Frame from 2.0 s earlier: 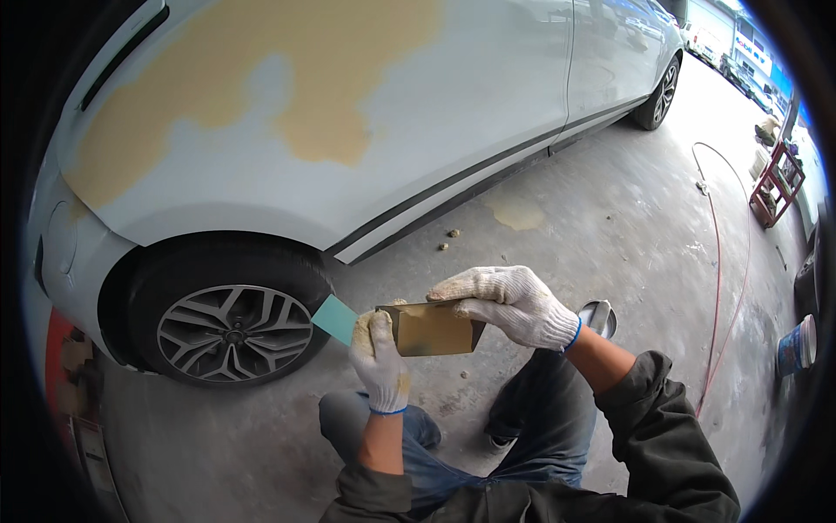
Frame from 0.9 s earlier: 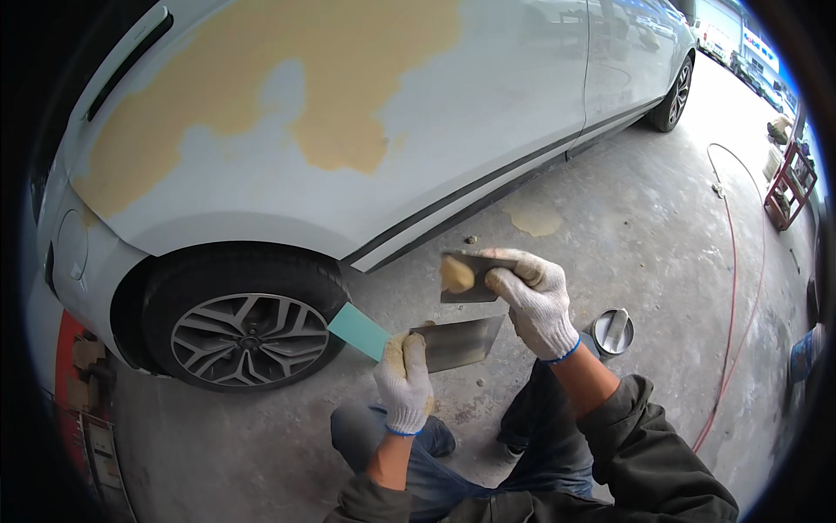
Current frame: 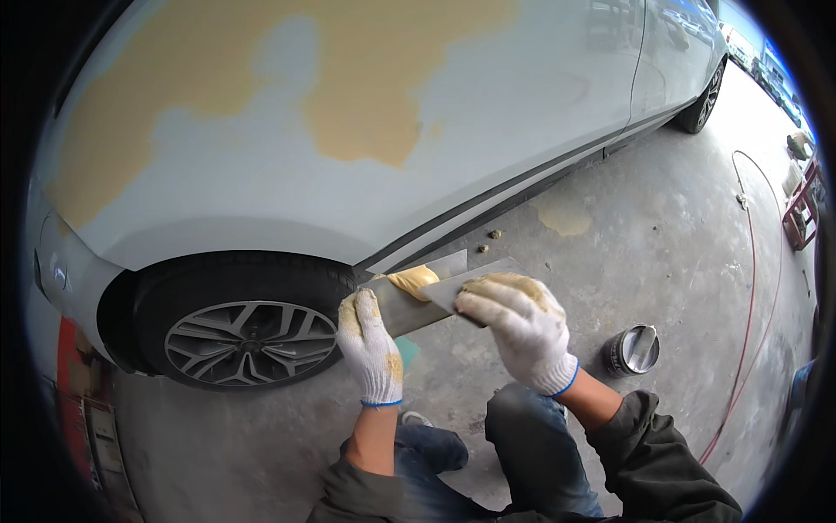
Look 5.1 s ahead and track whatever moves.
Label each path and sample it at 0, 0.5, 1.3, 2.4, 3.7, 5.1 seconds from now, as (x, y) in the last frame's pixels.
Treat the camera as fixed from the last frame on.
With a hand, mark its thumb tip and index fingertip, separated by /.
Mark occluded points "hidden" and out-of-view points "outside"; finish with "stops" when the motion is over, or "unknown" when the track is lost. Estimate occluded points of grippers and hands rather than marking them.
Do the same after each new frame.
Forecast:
metal putty scraper (palette blade): (411, 295) (332, 320) (325, 327) (370, 333) (317, 322) (374, 306)
metal putty scraper (applicator blade): (464, 288) (417, 184) (376, 91) (367, 301) (416, 102) (404, 284)
left hand: (362, 295)/(375, 294) (283, 337)/(296, 334) (278, 348)/(287, 345) (318, 321)/(328, 320) (268, 340)/(275, 332) (337, 298)/(343, 296)
right hand: (486, 318)/(469, 297) (438, 206)/(436, 178) (378, 127)/(367, 100) (406, 305)/(383, 290) (414, 129)/(412, 108) (423, 318)/(401, 296)

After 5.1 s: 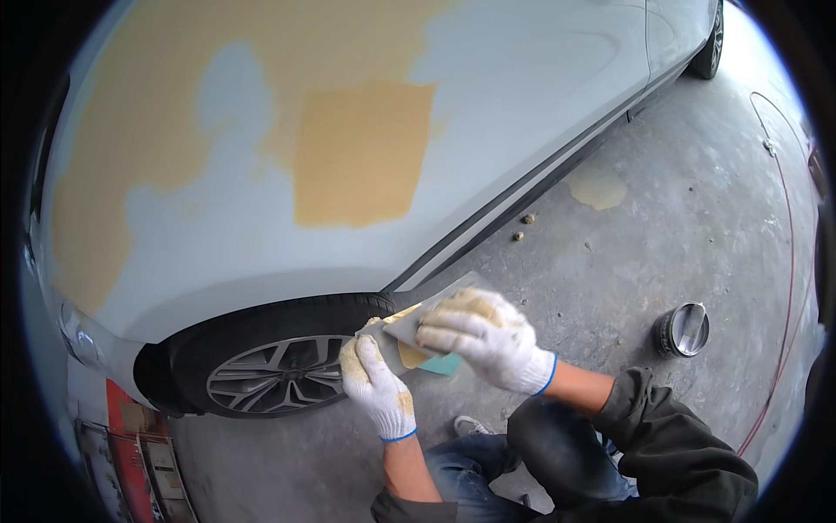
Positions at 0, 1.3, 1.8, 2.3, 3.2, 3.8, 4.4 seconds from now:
metal putty scraper (palette blade): (402, 340) (352, 361) (359, 354) (433, 364) (558, 402) (463, 394) (467, 419)
metal putty scraper (applicator blade): (428, 318) (439, 146) (425, 231) (460, 342) (613, 349) (578, 362) (533, 378)
left hand: (361, 340)/(368, 333) (306, 386)/(310, 374) (313, 378)/(319, 365) (375, 350)/(385, 344) (505, 406)/(509, 389) (387, 410)/(400, 396) (445, 442)/(445, 417)
right hand: (455, 349)/(427, 333) (433, 178)/(422, 160) (424, 264)/(410, 248) (488, 340)/(466, 323) (634, 355)/(613, 321) (609, 360)/(589, 338) (550, 352)/(535, 340)

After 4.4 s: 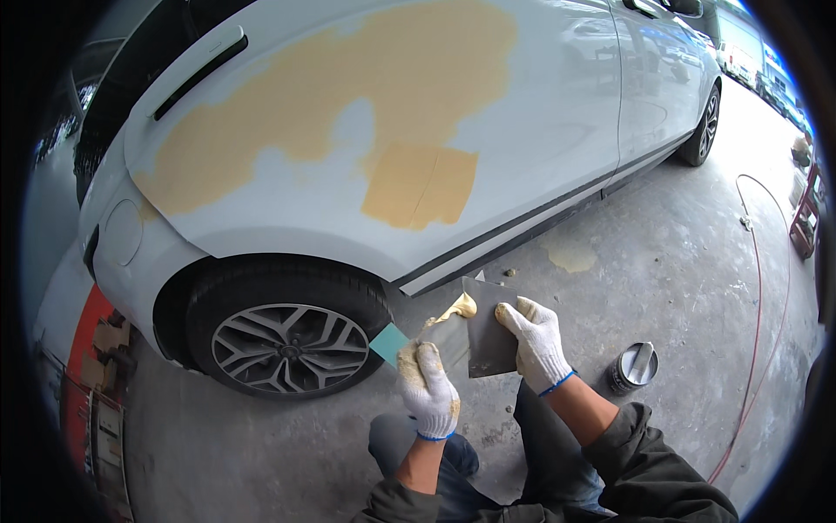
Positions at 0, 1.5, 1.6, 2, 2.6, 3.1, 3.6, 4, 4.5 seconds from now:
metal putty scraper (palette blade): (444, 337) (378, 340) (377, 340) (367, 341) (361, 340) (396, 344) (449, 315) (570, 335) (626, 334)
metal putty scraper (applicator blade): (490, 327) (410, 164) (406, 158) (394, 151) (365, 229) (392, 322) (485, 330) (566, 309) (597, 307)
left hand: (428, 350)/(430, 338) (345, 351)/(351, 351) (343, 353)/(349, 353) (333, 360)/(342, 360) (325, 362)/(335, 362) (359, 348)/(365, 345) (434, 326)/(438, 320) (510, 324)/(513, 323) (564, 299)/(568, 303)
right hand: (501, 306)/(493, 303) (419, 181)/(403, 164) (414, 176)/(398, 159) (396, 168)/(384, 152) (357, 252)/(346, 232) (410, 327)/(392, 313) (490, 310)/(485, 309) (582, 312)/(570, 292) (603, 314)/(586, 313)

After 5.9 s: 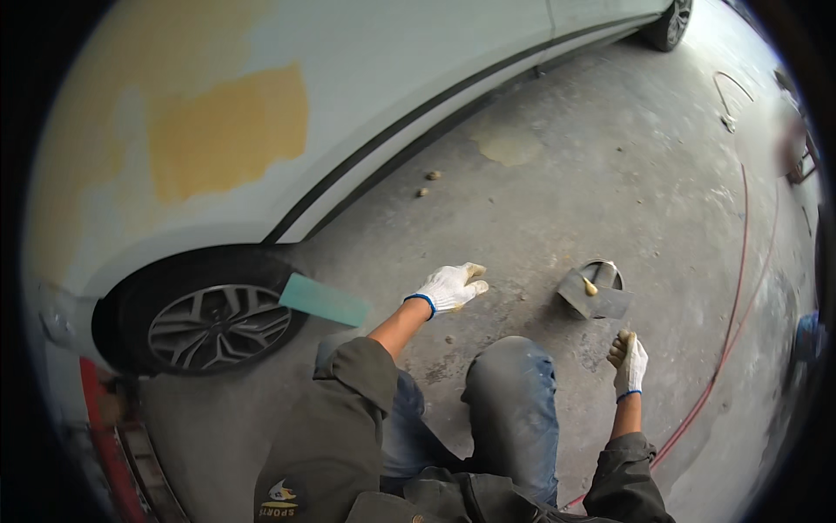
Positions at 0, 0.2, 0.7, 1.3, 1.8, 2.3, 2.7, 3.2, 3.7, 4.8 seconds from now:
long green plastic spreader: (324, 301) (324, 301) (333, 303) (310, 317) (354, 302) (393, 179) (365, 200) (298, 171) (196, 132) (257, 120)
left hand: (482, 281)/(473, 266) (329, 301)/(325, 290) (325, 316)/(310, 315) (315, 333)/(306, 319) (331, 314)/(331, 296) (390, 260)/(383, 260) (373, 258)/(373, 258) (308, 226)/(288, 195) (216, 199)/(195, 163) (264, 178)/(250, 155)
right hand: (633, 329)/(620, 335) (629, 327)/(620, 331) (600, 247)/(592, 251) (364, 275)/(368, 303) (428, 256)/(422, 258) (439, 131)/(402, 157) (433, 253)/(439, 252) (295, 150)/(262, 151) (186, 115)/(160, 130) (252, 101)/(227, 113)

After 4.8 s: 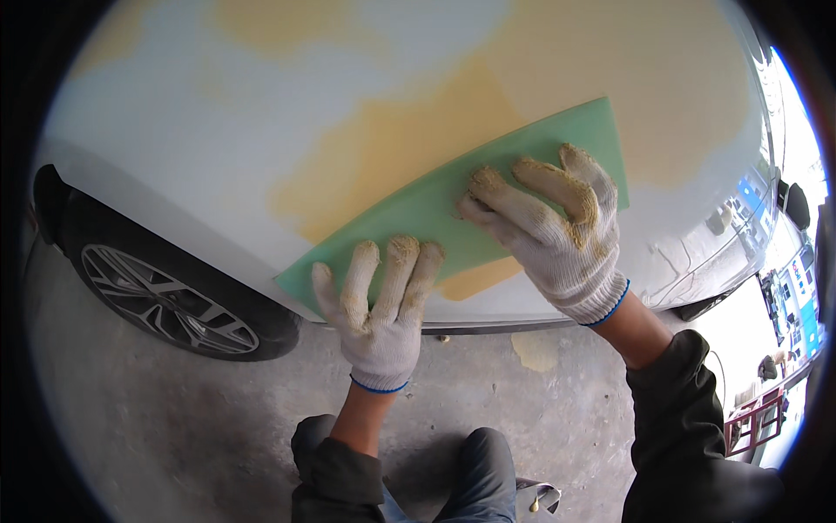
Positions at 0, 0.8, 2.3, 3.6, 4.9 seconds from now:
long green plastic spreader: (455, 216) (498, 287) (447, 197) (511, 310) (493, 253)
left hand: (403, 287)/(422, 254) (460, 335)/(477, 314) (387, 278)/(414, 232) (481, 352)/(499, 331) (440, 311)/(459, 288)
right hand: (505, 222)/(480, 206) (528, 290)/(515, 281) (522, 200)/(482, 171) (543, 313)/(534, 303) (527, 272)/(511, 256)

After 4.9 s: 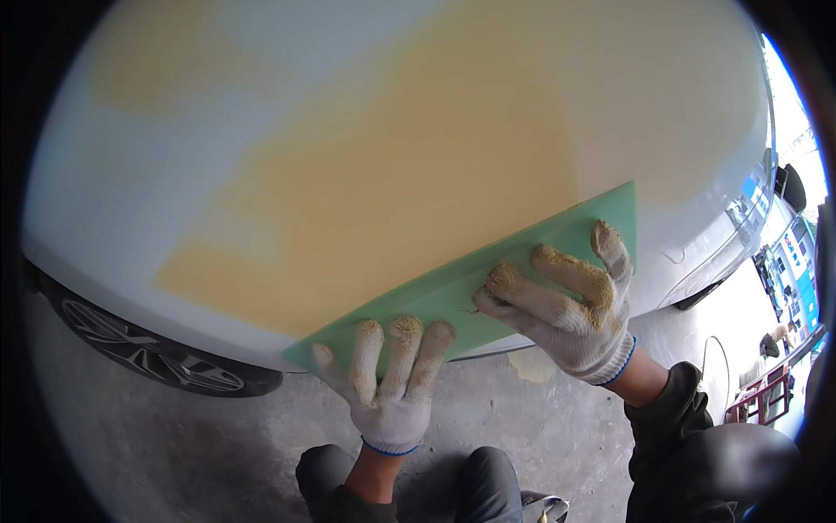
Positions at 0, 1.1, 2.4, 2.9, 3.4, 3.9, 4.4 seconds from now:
long green plastic spreader: (470, 290) (514, 453) (532, 428) (547, 435) (486, 447) (440, 451) (345, 411)
left hand: (417, 354)/(434, 331) (501, 476)/(512, 459) (521, 522)/(540, 512) outside/(519, 522) (484, 507)/(466, 488) (449, 474)/(436, 459) (336, 419)/(331, 416)
right hand: (511, 310)/(490, 299) (542, 459)/(528, 442) (525, 448)/(532, 428) (572, 425)/(561, 422) (518, 431)/(494, 433) (462, 438)/(423, 445) (455, 473)/(458, 483)

